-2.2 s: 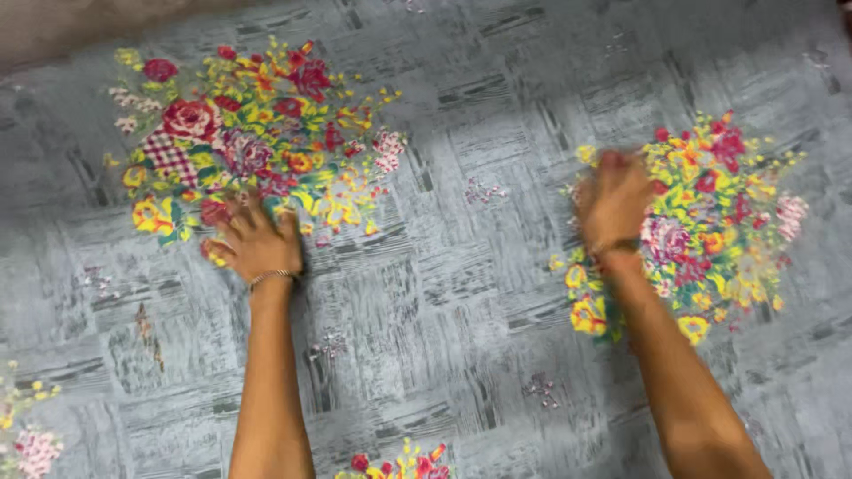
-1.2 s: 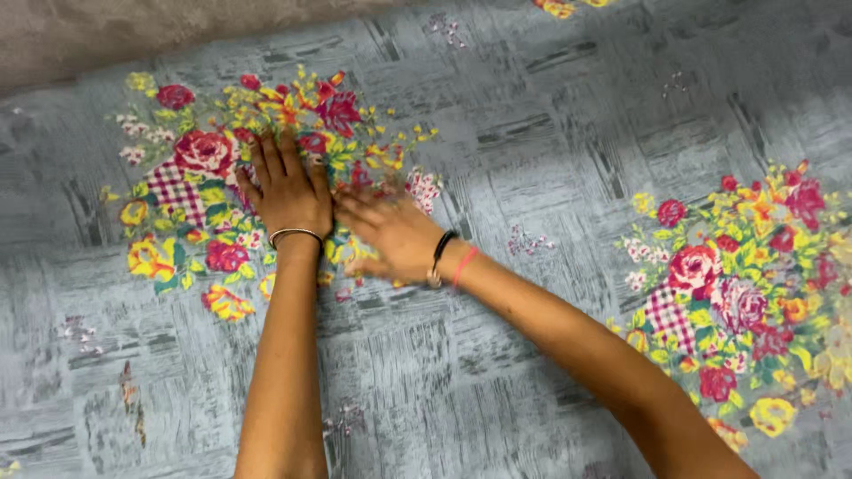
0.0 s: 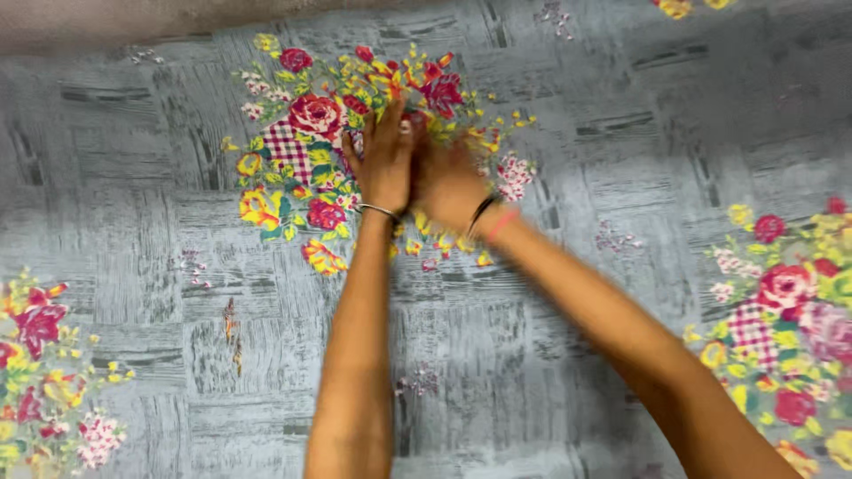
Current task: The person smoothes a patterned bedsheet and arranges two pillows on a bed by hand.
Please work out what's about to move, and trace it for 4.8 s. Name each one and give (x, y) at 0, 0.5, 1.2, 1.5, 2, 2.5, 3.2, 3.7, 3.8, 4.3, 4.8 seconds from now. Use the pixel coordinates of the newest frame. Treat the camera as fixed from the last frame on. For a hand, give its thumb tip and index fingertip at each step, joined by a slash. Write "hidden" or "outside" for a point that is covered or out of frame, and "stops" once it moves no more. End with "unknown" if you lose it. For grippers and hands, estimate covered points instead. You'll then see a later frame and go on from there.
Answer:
grey-blue floral bedsheet: (433, 253) (453, 291) (467, 374) (477, 399) (477, 413) (500, 463) outside outside outside outside outside
left hand: (410, 132)/(399, 100) (532, 293)/(527, 254) (586, 445)/(581, 392) (436, 383)/(408, 345) (519, 474)/(504, 429) (524, 474)/(475, 428) outside outside outside outside outside
right hand: (405, 192)/(412, 148) (529, 264)/(548, 242) (452, 465)/(454, 421) (634, 426)/(640, 394) (617, 462)/(619, 435) (565, 406)/(561, 368) outside outside outside outside outside

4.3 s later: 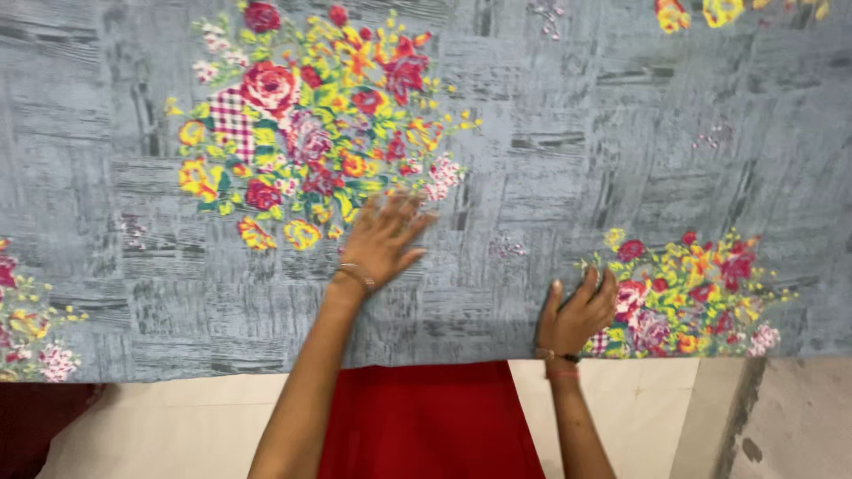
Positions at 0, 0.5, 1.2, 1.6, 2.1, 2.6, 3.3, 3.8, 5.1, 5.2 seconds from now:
grey-blue floral bedsheet: (426, 184) (351, 202) (332, 200) (344, 185) (316, 120) (323, 39) outside outside outside outside
left hand: (421, 252)/(432, 214) (356, 268)/(355, 227) (293, 270)/(270, 221) (283, 214)/(271, 169) (373, 147)/(375, 89) (326, 12)/outside outside outside unknown
right hand: (539, 283)/(572, 266) (491, 299)/(509, 277) (440, 256)/(503, 240) (406, 237)/(414, 217) (224, 224)/(204, 192) (307, 47)/(323, 24) outside outside outside outside

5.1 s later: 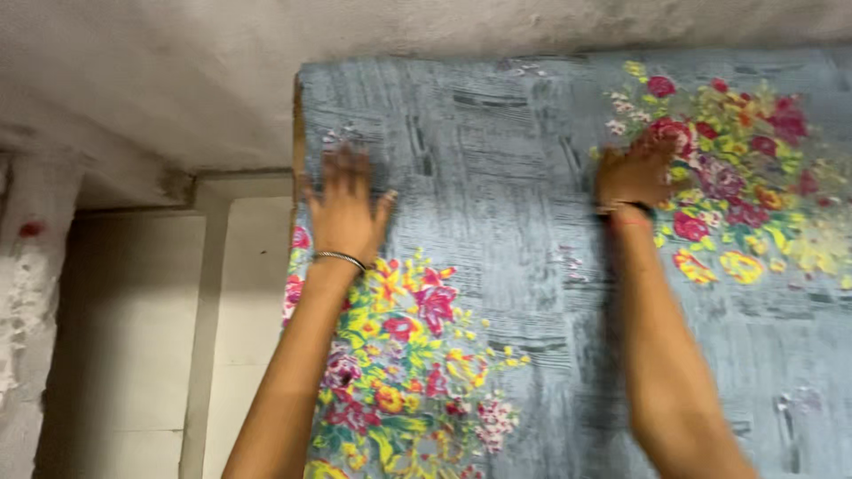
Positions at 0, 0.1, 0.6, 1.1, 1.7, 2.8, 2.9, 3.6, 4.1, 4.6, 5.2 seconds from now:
grey-blue floral bedsheet: (572, 266) (555, 272) (543, 295) (585, 340) (586, 385) (575, 433) (573, 425) (500, 437) (502, 426) (504, 460) outside
left hand: (393, 195)/(360, 147) (413, 216)/(399, 163) (348, 234)/(321, 198) (395, 346)/(386, 310) (367, 377)/(338, 342) outside/(500, 443) (438, 467)/(416, 426) outside outside outside outside
right hand: (592, 157)/(627, 137) (484, 162)/(511, 132) (379, 207)/(395, 161) (620, 307)/(659, 289) (538, 321)/(562, 294) outside outside (328, 436)/(313, 424) (342, 416)/(321, 405) (534, 424)/(565, 397) outside

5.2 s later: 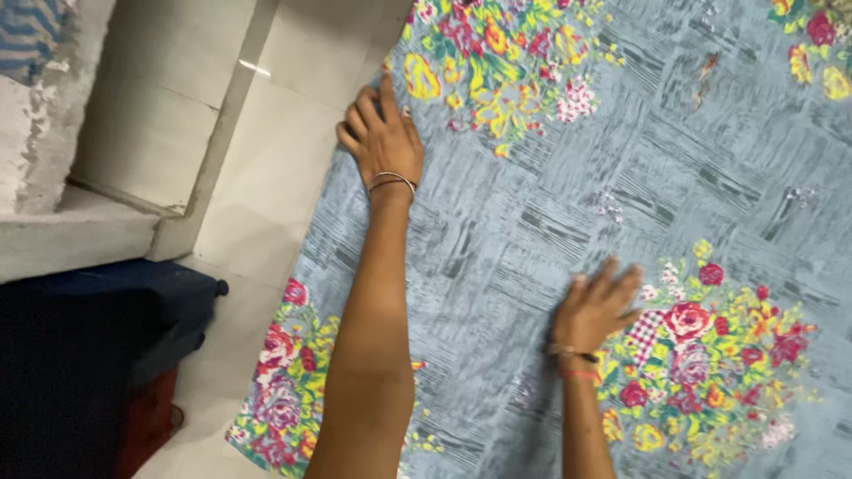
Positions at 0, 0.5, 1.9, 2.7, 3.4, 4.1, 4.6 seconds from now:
grey-blue floral bedsheet: (579, 253) (527, 311) (495, 293) (590, 346) (561, 362) (498, 362) (461, 362)
left hand: (405, 115)/(383, 75) (300, 254)/(280, 224) (315, 295)/(296, 281) (372, 339)/(369, 300) (345, 371)/(332, 338) (252, 404)/(252, 382) (288, 399)/(266, 381)
right hand: (577, 273)/(617, 255) (504, 259)/(536, 237) (419, 176)/(438, 137) (597, 325)/(637, 308) (430, 417)/(450, 385) (276, 428)/(270, 397) (304, 358)/(276, 345)

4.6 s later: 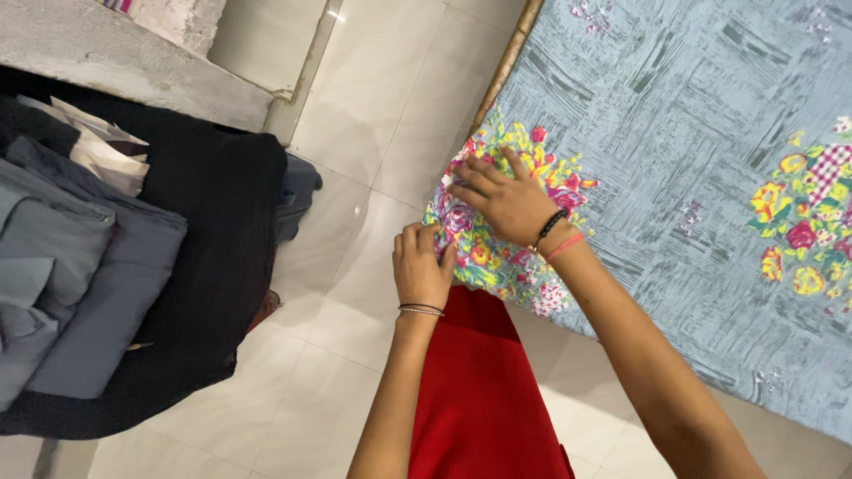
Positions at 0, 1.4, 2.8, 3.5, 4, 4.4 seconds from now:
grey-blue floral bedsheet: (666, 200) (722, 217) (843, 237) (829, 152) (838, 106) outside
left hand: (454, 246)/(437, 224) (473, 244)/(463, 242) (653, 176)/(675, 137) (734, 96)/(756, 63) (789, 14)/outside outside
right hand: (478, 204)/(454, 188) (499, 218)/(478, 184) (566, 258)/(562, 243) (562, 155)/(558, 125) (795, 37)/(851, 26) (705, 33)/(718, 4)

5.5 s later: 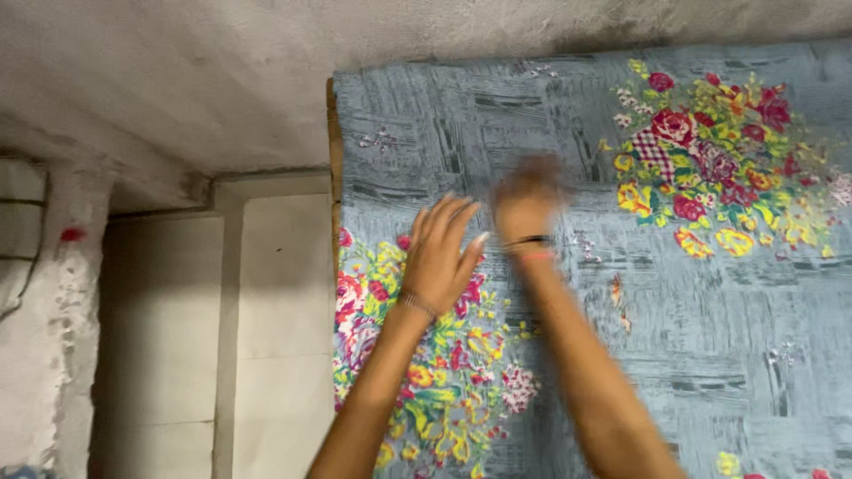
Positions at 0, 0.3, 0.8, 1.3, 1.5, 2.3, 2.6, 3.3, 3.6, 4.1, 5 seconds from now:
grey-blue floral bedsheet: (596, 266) (578, 237) (540, 232) (542, 240) (554, 247) (588, 326) (600, 365) outside outside outside outside
left hand: (476, 242)/(468, 206) (449, 174)/(450, 131) (392, 134)/(360, 106) (419, 177)/(405, 136) (404, 234)/(379, 195) (449, 411)/(414, 378) (452, 454)/(416, 422) outside outside outside outside
right hand: (532, 199)/(560, 185) (371, 311)/(352, 282) (539, 91)/(591, 76) (446, 136)/(445, 103) (555, 145)/(594, 133) (450, 293)/(464, 253) (477, 341)/(474, 306) (586, 468)/(598, 433) outside outside outside

